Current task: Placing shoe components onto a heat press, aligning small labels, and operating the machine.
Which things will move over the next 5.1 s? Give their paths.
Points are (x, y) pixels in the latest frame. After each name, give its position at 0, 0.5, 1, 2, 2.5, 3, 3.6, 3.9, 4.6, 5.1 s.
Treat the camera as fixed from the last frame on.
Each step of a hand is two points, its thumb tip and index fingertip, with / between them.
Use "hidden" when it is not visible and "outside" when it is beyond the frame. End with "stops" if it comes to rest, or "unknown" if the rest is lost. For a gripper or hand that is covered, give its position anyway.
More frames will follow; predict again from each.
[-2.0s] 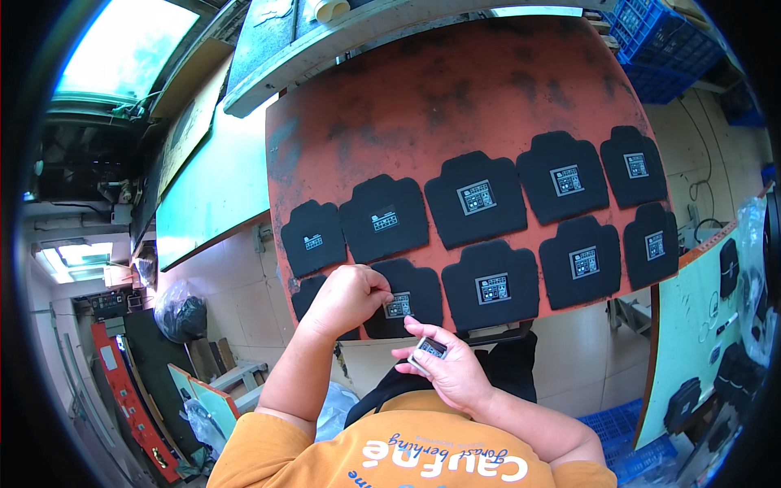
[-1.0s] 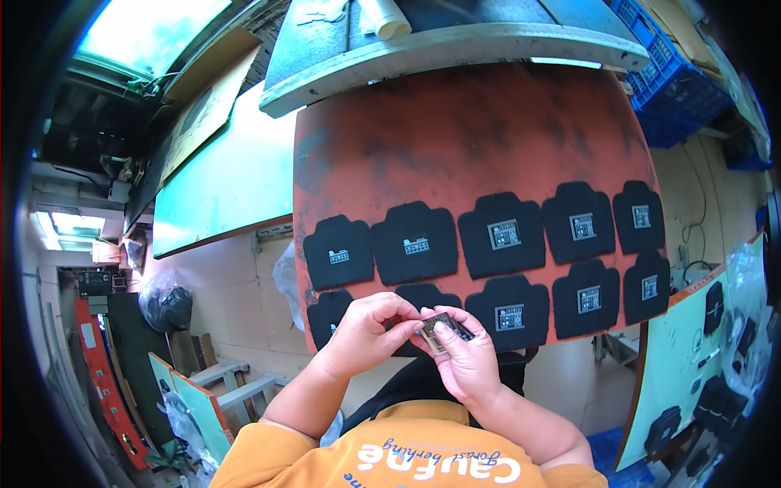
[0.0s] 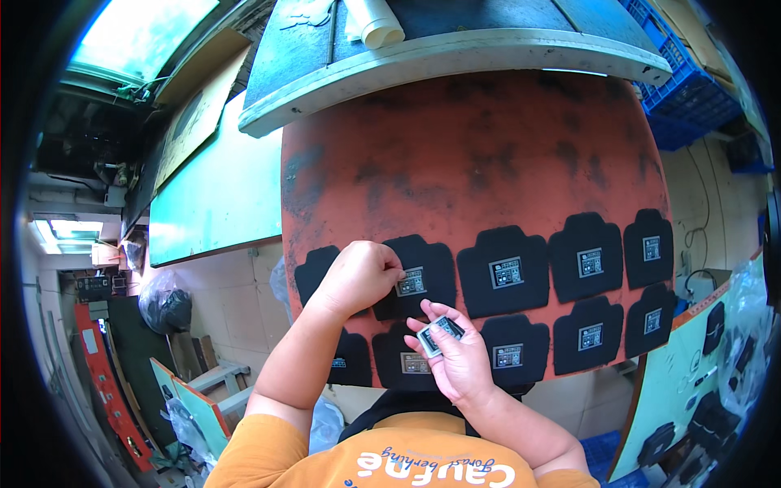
stack of small labels: (439, 335) (439, 336) hidden hidden (439, 336) (434, 326) (409, 337) (361, 342) (367, 337) (367, 337)
small printed transfer label: hidden hidden hidden hidden hidden hidden (393, 338) (321, 304) (336, 289) (336, 288)
left hand: (400, 275)/(396, 268) (399, 274)/(395, 269) (398, 275)/(395, 269) (396, 274)/(392, 269) (398, 275)/(393, 269) (399, 275)/(393, 270) (376, 331)/(370, 324) (313, 298)/(311, 299) (326, 280)/(326, 277) (327, 279)/(326, 277)

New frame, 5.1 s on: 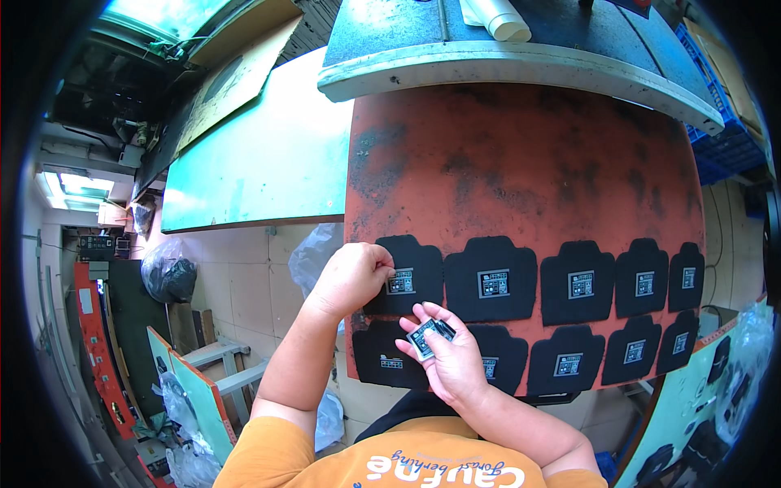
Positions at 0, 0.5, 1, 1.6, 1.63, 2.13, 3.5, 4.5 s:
stack of small labels: (431, 337) (430, 337) (424, 329) (426, 367) (425, 369) (427, 402) hidden (544, 439)
small printed transfer label: hidden hidden hidden (414, 369) (412, 371) (391, 361) stops

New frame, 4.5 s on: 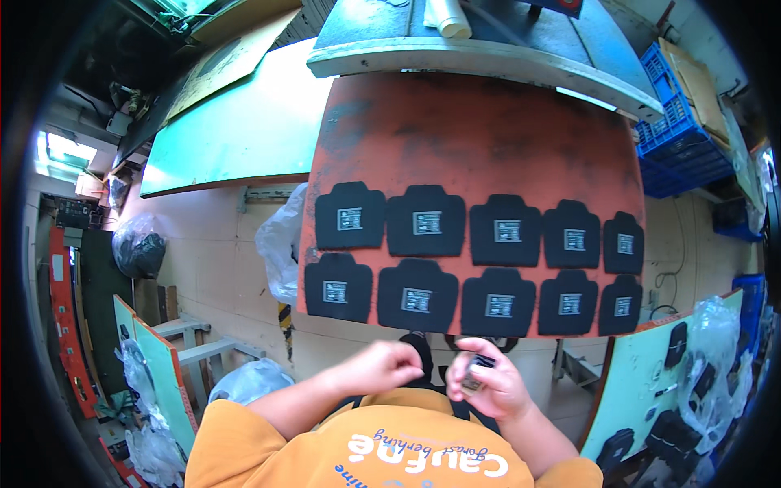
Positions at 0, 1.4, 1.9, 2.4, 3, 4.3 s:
red heat press tray: (476, 195) (492, 159) (490, 133) (484, 115) (500, 107) hidden
stack of small labels: (477, 372) (644, 364) (635, 331) (640, 325) (650, 322) (652, 409)
left hand: (421, 371)/(420, 365) (468, 243)/(473, 245) (478, 172)/(481, 174) (468, 129)/(471, 133) (458, 107)/(458, 112) (642, 399)/(644, 393)
right hand: (477, 369)/(464, 341) (630, 353)/(636, 335) (630, 321)/(630, 315) (635, 317)/(632, 308) (641, 306)/(644, 297) (612, 445)/(615, 440)

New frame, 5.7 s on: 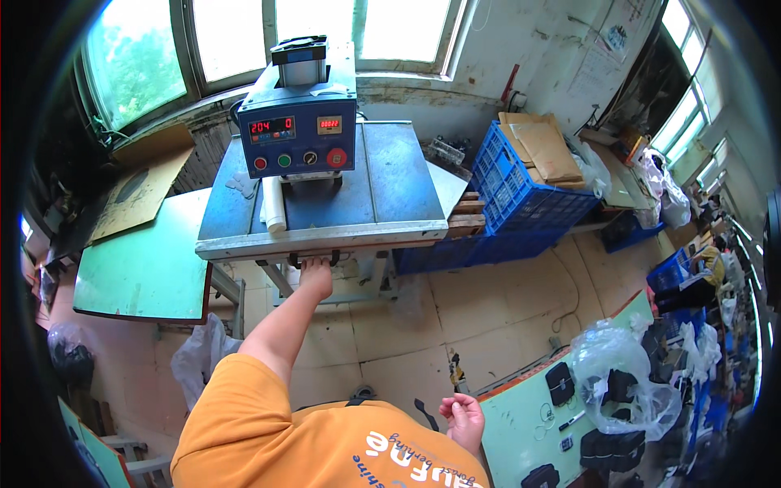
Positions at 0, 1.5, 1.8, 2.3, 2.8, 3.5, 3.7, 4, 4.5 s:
red heat press tray: hidden (331, 302) (328, 320) stops
bunch of clear label backing films: hidden hidden hidden hidden hidden hidden (410, 399) (416, 426) (368, 408)
left hand: (325, 280)/(325, 261) (345, 414)/(343, 414) (436, 396)/(436, 390) (422, 333)/(423, 330) (408, 325)/(408, 321) (368, 342)/(369, 339) (398, 402)/(402, 395) (380, 408)/(383, 400) (314, 365)/(313, 362)
right hand: (456, 403)/(457, 396) (447, 394)/(449, 380) (449, 406)/(447, 395) (452, 393)/(454, 382) (451, 365)/(446, 355) (403, 371)/(401, 354) (419, 382)/(411, 375) (418, 408)/(411, 402) (366, 385)/(355, 379)

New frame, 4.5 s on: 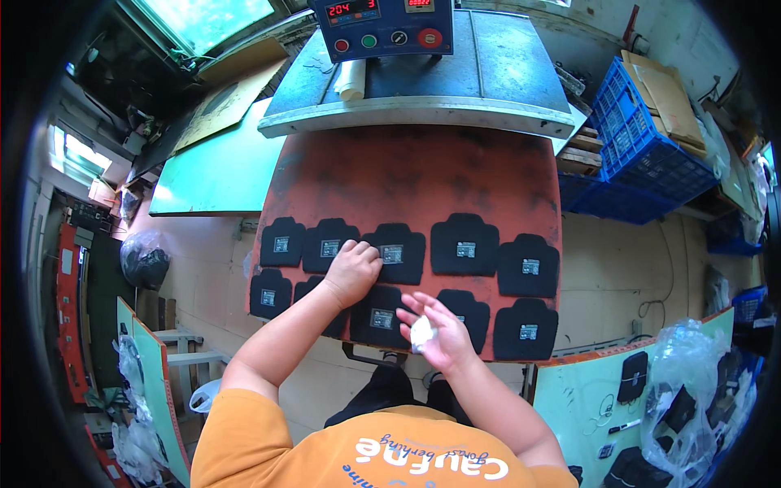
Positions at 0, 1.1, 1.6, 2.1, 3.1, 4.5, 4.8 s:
bunch of clear label backing films: (422, 333) (404, 370) (354, 353) (351, 313) (293, 289) hidden hidden
left hand: (378, 269)/(378, 265) (348, 304)/(350, 298) (315, 321)/(318, 313) (323, 269)/(324, 263) (277, 294)/(278, 282) (234, 281)/(236, 283) (255, 291)/(252, 289)
right hand: (429, 305)/(419, 295) (408, 350)/(406, 339) (355, 330)/(348, 322) (354, 293)/(353, 278) (299, 274)/(300, 265) (267, 312)/(261, 303) (528, 319)/(540, 311)

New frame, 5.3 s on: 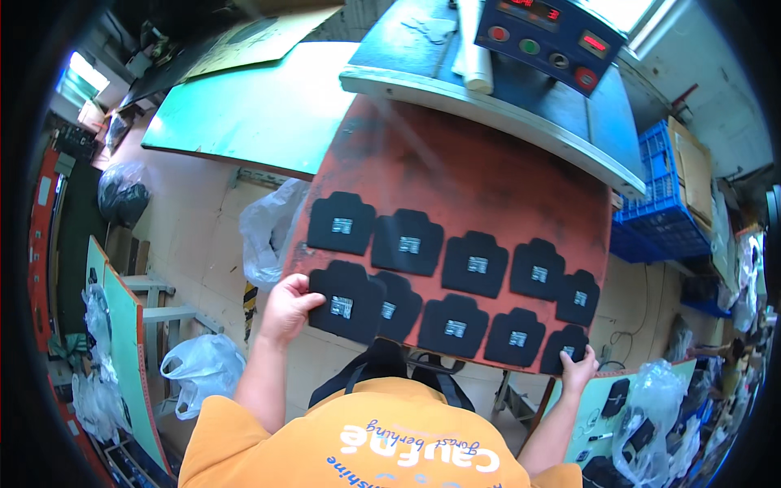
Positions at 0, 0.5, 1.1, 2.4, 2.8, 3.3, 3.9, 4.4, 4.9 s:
black fabric shoe piece: (577, 298) (577, 298) (568, 279) hidden hidden hidden hidden hidden hidden
black fabric shoe piece: (345, 303) (366, 301) (453, 272) (348, 232) hidden hidden hidden hidden hidden
black fabric shoe piece: (398, 307) (395, 288) hidden hidden hidden hidden hidden hidden hidden
black fabric shoe piece: (565, 350) (576, 350) (571, 300) (519, 266) (478, 275) (459, 304) (542, 477) (543, 480) (554, 477)
small printed transfer label: (342, 306) (366, 307) (451, 279) (342, 238) hidden hidden hidden hidden hidden
left hand: (325, 295)/(318, 282) (362, 305)/(359, 285) (445, 280)/(437, 263) (334, 237)/(326, 219) (453, 277)/(448, 249) (421, 257)/(458, 261) (546, 475)/(557, 454) (544, 481)/(561, 459) (572, 476)/(564, 469)
right hand: (565, 356)/(590, 347) (585, 355)/(599, 345) (578, 305)/(596, 296) (531, 274)/(543, 254) (493, 300)/(514, 270) (453, 324)/(500, 309) (543, 486)/(548, 487) outside (531, 483)/outside

